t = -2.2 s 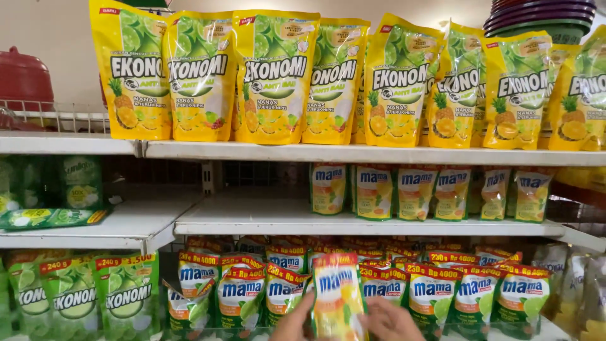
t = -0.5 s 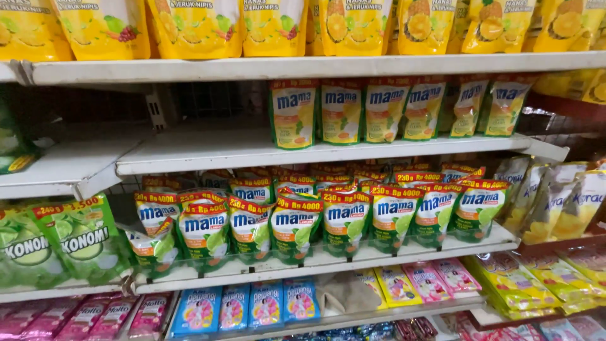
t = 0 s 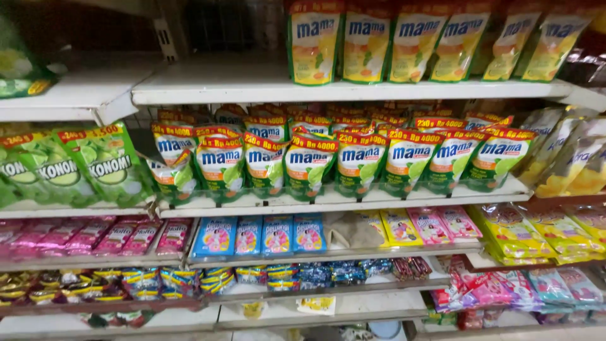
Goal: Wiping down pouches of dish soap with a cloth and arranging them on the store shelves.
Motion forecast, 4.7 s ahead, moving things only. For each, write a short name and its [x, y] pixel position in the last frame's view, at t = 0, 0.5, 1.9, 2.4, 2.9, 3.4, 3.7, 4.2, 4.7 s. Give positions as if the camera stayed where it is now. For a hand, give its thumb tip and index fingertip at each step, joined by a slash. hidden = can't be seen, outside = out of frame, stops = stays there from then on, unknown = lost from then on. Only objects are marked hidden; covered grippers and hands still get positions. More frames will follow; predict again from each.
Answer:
yellow Mama Lemon soap pouch: hidden hidden outside outside outside [289, 310] [287, 321] [277, 336] [279, 338]
beige wiping cloth: [354, 230] [354, 230] [354, 230] [354, 230] [343, 222] [332, 234] [344, 282] outside outside

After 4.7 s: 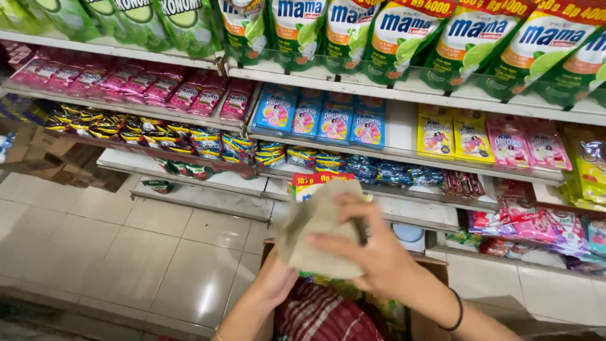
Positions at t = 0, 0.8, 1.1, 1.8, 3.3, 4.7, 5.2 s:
yellow Mama Lemon soap pouch: [320, 223] [337, 246] [336, 237] [330, 250] [335, 247] [346, 255] [352, 286]
beige wiping cloth: [320, 232] [360, 211] [319, 286] [345, 232] [359, 237] [368, 249] [360, 257]
left hand: [299, 235]/[313, 216] [318, 237]/[337, 242] [309, 230]/[331, 233] [315, 238]/[335, 242] [309, 231]/[333, 232] [353, 299]/[359, 249] [330, 259]/[344, 243]
right hand: [346, 252]/[329, 231] [362, 231]/[346, 205] [328, 283]/[300, 275] [346, 245]/[332, 224] [349, 244]/[342, 236] [333, 268]/[352, 211] [350, 282]/[345, 250]

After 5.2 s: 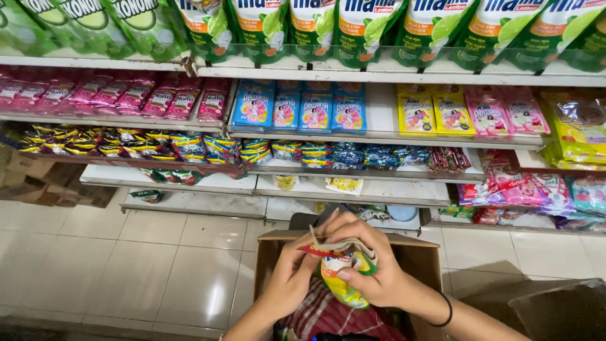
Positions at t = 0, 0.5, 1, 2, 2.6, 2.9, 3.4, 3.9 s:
yellow Mama Lemon soap pouch: [344, 275] [346, 261] [343, 269] [323, 265] [313, 243] [317, 247] [310, 248] [305, 240]
beige wiping cloth: [347, 246] [355, 229] [356, 248] [317, 219] [356, 224] [303, 249] [357, 196] [319, 277]
left hand: [320, 251]/[333, 232] [320, 247]/[320, 226] [324, 265]/[320, 263] [296, 236]/[308, 221] [280, 221]/[301, 213] [283, 231]/[303, 223] [275, 224]/[305, 211] [269, 221]/[304, 216]
right hand: [339, 272]/[332, 240] [359, 246]/[349, 227] [351, 277]/[351, 236] [319, 243]/[297, 226] [347, 240]/[344, 221] [309, 270]/[291, 269] [355, 206]/[360, 189] [316, 317]/[300, 296]

